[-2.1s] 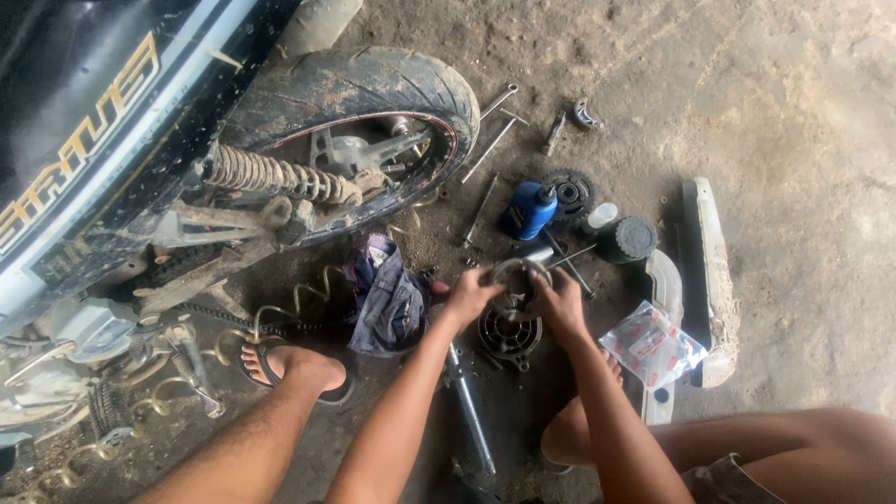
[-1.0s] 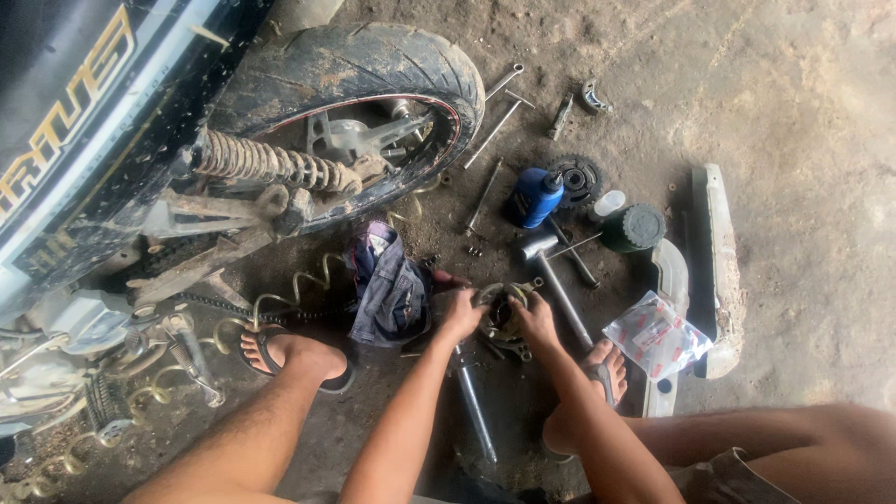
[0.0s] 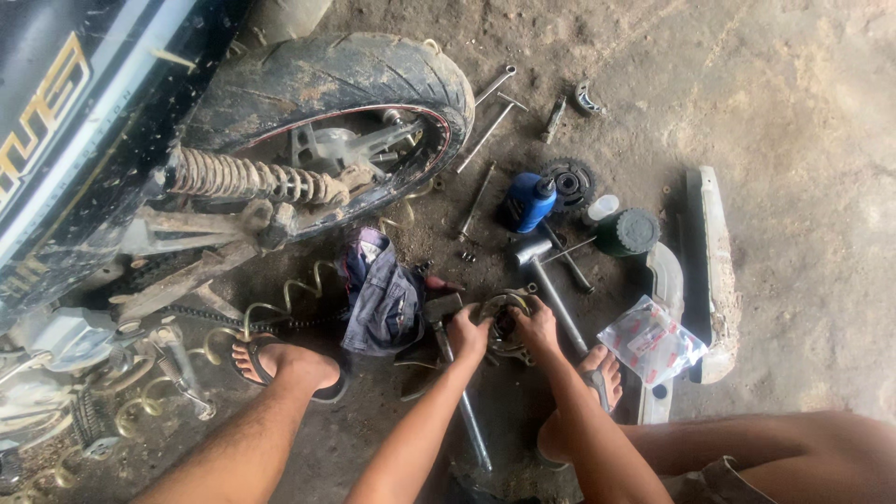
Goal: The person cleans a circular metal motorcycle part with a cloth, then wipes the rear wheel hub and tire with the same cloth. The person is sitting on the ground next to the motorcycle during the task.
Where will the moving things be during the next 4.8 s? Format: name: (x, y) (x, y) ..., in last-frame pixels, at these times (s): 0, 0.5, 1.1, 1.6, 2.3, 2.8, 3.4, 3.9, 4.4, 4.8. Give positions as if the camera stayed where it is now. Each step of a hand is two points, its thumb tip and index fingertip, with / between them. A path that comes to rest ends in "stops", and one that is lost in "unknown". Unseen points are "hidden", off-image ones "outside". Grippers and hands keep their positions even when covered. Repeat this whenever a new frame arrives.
pair of curved brake shoes: (504, 314) (527, 320) (524, 317) (525, 315) (521, 319) (528, 317) (527, 322) (522, 323) (510, 315) (512, 305)
round metal brake backing plate: (505, 328) (532, 327) (532, 321) (534, 318) (530, 322) (537, 322) (536, 325) (532, 325) (517, 324) (520, 320)
left hand: (492, 319)/(478, 307) (543, 326)/(500, 298) (535, 340)/(518, 286) (529, 329)/(513, 277) (530, 331)/(510, 288) (536, 329)/(520, 288) (538, 335)/(519, 294) (525, 335)/(513, 295) (511, 320)/(500, 292) (517, 306)/(509, 285)
right hand: (508, 307)/(517, 297) (544, 306)/(547, 297) (541, 312)/(530, 291) (537, 311)/(531, 291) (534, 318)/(528, 298) (537, 318)/(532, 302) (534, 326)/(527, 307) (530, 327)/(526, 307) (522, 320)/(517, 306) (521, 307)/(520, 287)

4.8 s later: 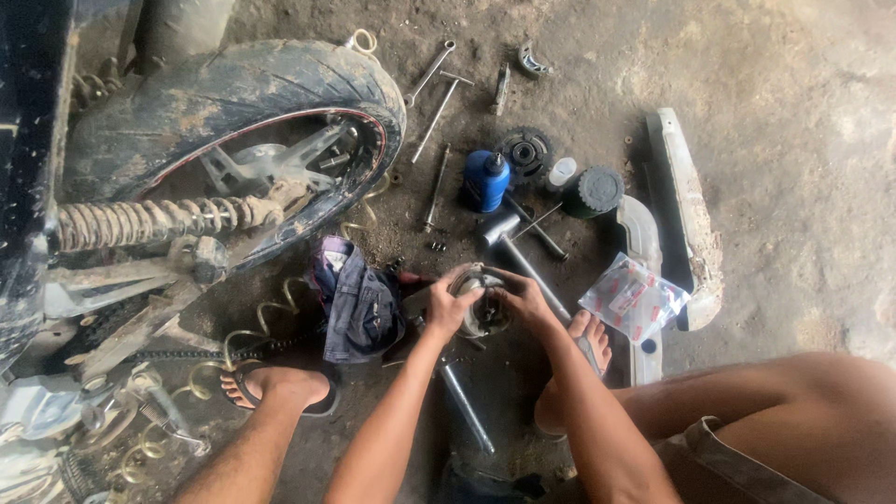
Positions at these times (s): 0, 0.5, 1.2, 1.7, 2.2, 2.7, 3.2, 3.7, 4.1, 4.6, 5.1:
pair of curved brake shoes: (480, 290) (486, 290) (487, 288) (490, 290) (493, 293) (484, 294) (476, 294) (458, 302) stops
round metal brake backing plate: (482, 307) (484, 306) (487, 301) (490, 299) (492, 301) (484, 302) (477, 302) (461, 307) stops
left hand: (486, 290)/(475, 270) (486, 279)/(481, 273) (487, 276)/(486, 270) (482, 276)/(482, 267) (481, 278)/(482, 270) (479, 276)/(479, 267) (471, 279)/(467, 266) (451, 286)/(446, 270) (454, 287)/(433, 265) (466, 284)/(444, 263) (456, 287)/(434, 269)
right hand: (488, 291)/(485, 270) (490, 284)/(489, 267) (494, 274)/(493, 262) (487, 325)/(497, 276) (488, 327)/(503, 279) (490, 269)/(498, 274) (488, 277)/(491, 279) (472, 283)/(475, 284) (471, 284)/(472, 276) (485, 289)/(486, 270) (475, 287)/(479, 272)

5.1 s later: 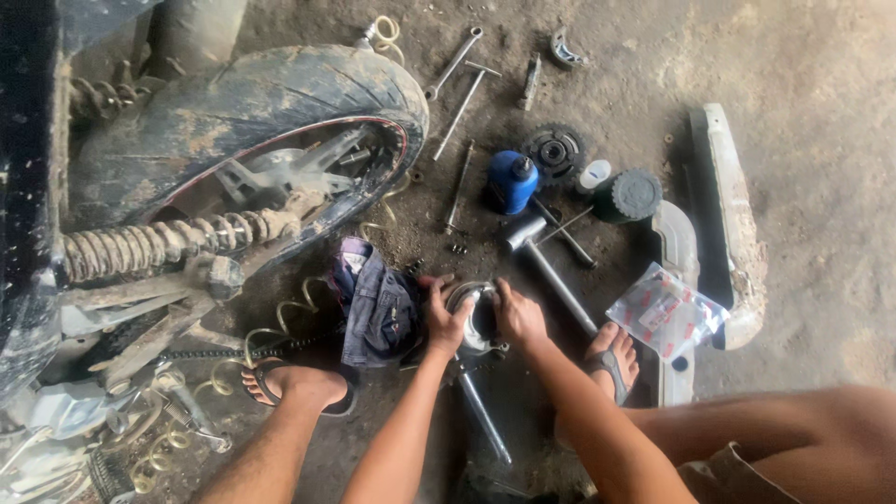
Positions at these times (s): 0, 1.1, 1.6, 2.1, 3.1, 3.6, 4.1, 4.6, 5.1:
pair of curved brake shoes: (477, 314) (473, 256) (512, 235) (508, 242) (490, 253) (470, 269) (418, 293) (403, 311) (444, 323)
round metal brake backing plate: (480, 318) (475, 258) (510, 237) (506, 244) (492, 253) (473, 263) (427, 285) (416, 304) (470, 316)
left hand: (474, 298)/(452, 278) (424, 264)/(454, 226) (551, 298)/(515, 249) (540, 309)/(509, 274) (502, 287)/(472, 256) (448, 277)/(416, 234) (407, 281)/(378, 275) (379, 266)/(373, 222) (405, 258)/(428, 228)
right hand: (494, 298)/(498, 281) (498, 251)/(509, 196) (540, 232)/(570, 185) (534, 240)/(566, 190) (523, 254)/(562, 200) (511, 261)/(528, 198) (442, 353)/(491, 246) (543, 267)/(544, 261) (548, 289)/(473, 322)

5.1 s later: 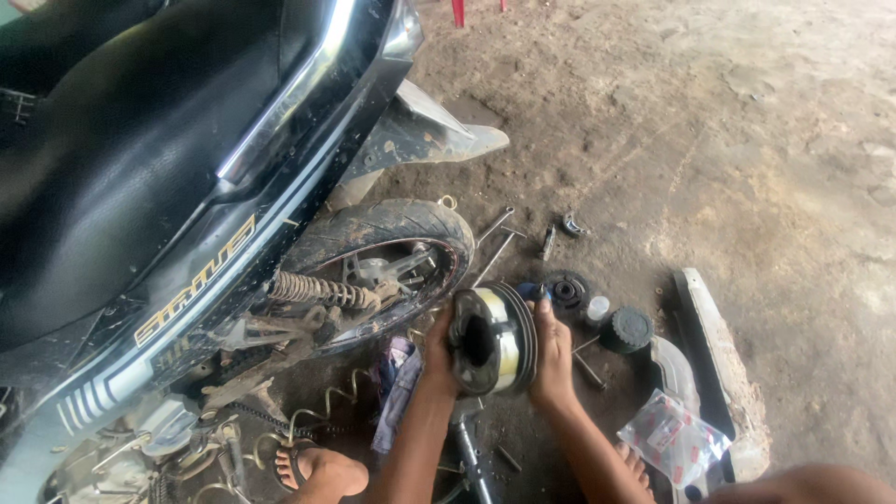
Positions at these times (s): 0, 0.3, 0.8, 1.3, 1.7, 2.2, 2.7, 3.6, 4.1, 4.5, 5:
pair of curved brake shoes: (483, 340) (473, 349) (478, 356) (484, 358) (489, 357) (518, 376) (485, 351) (524, 360) (509, 382) (523, 387) (523, 387)
round metal brake backing plate: (500, 337) (484, 343) (487, 352) (486, 352) (489, 351) (513, 366) (485, 347) (527, 364) (511, 385) (523, 389) (523, 389)
motorcycle wheel with muddy tire: (374, 273) (374, 273) (374, 273) (374, 273) (374, 273) (374, 273) (374, 273) (374, 273) (383, 259) stops
blue plastic bottle: (531, 294) (531, 294) (531, 294) (531, 294) (531, 294) (531, 294) (531, 294) (531, 294) (531, 294) (523, 282) (563, 216)
left hand: (462, 301)/(476, 295) (470, 302)/(471, 281) (460, 319)/(472, 288) (477, 322)/(482, 297) (487, 310)/(487, 298) (519, 326)/(498, 291) (483, 303)/(493, 291) (470, 270)/(465, 279) (389, 209)/(381, 219) (398, 232)/(388, 241) (423, 206)/(398, 242)
right hand: (544, 300)/(502, 328) (503, 295)/(492, 345) (546, 325)/(505, 349) (524, 317)/(498, 324) (535, 319)/(516, 317) (533, 324)/(516, 324) (527, 319)/(508, 323) (552, 337)/(514, 347) (528, 363)/(536, 371) (517, 304)/(545, 289) (569, 232)/(584, 220)

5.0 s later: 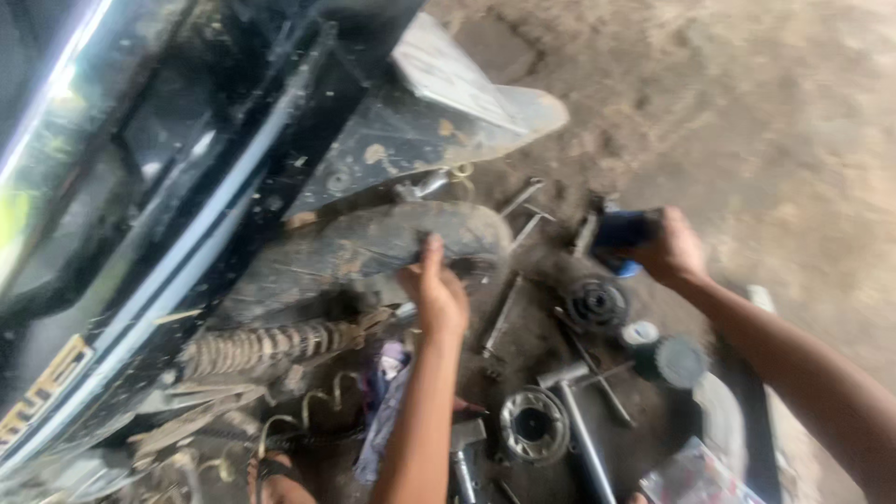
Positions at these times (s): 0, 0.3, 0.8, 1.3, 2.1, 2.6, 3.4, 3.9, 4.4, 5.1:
motorcycle wheel with muddy tire: (378, 273) (400, 259) (527, 283) (475, 314) (494, 348) (538, 353) (526, 397) (526, 393) (531, 377) (539, 398)
blue plastic bottle: (624, 235) (644, 252) (659, 257) (668, 267) (667, 281) stops
dark purple-gray cloth: (385, 413) (385, 413) (385, 413) (385, 413) (385, 413) (385, 413) (377, 478) (523, 440) (548, 418) (511, 416)
left hand: (431, 221)/(394, 253) (484, 239)/(478, 275) (552, 318)/(543, 334) (433, 256)/(416, 262) (400, 437)/(328, 324) (502, 327)/(484, 219) (495, 344)/(493, 240) (478, 337)/(481, 228) (477, 327)/(480, 222) (492, 353)/(494, 244)
right hand: (625, 250)/(648, 235) (648, 259)/(677, 237) (659, 271)/(696, 255) (667, 277)/(704, 261) (663, 310)/(714, 300) (443, 498)/(427, 467) (390, 480)/(403, 480) (579, 371)/(598, 379) (533, 361)/(549, 327) (514, 355)/(505, 349)

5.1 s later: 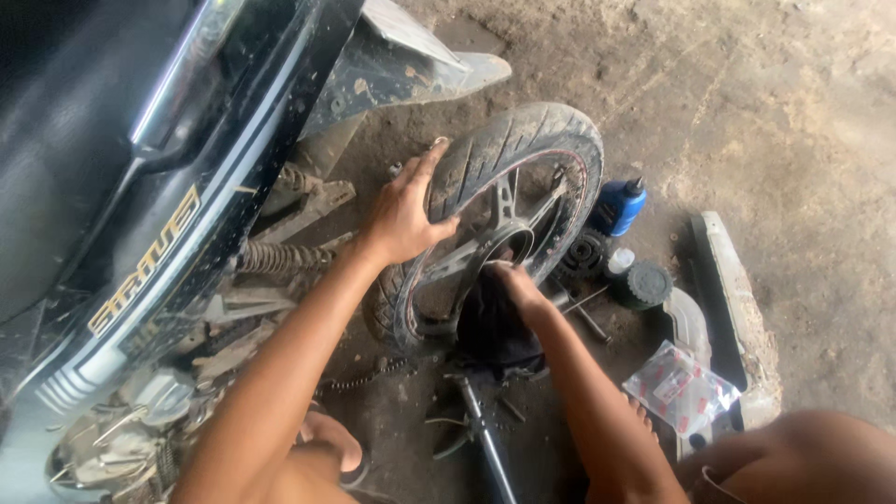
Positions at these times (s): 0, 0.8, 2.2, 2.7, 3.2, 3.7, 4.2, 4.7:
dark purple-gray cloth: (497, 325) (524, 331) (504, 341) (520, 355) (504, 333) (476, 300) (537, 301) (526, 320)
right hand: (490, 265)/(486, 270) (511, 300)/(510, 261) (476, 287)/(474, 281) (557, 322)/(555, 314) (476, 315)/(491, 272) (509, 247)/(488, 246) (547, 245)/(541, 242) (486, 294)/(481, 289)

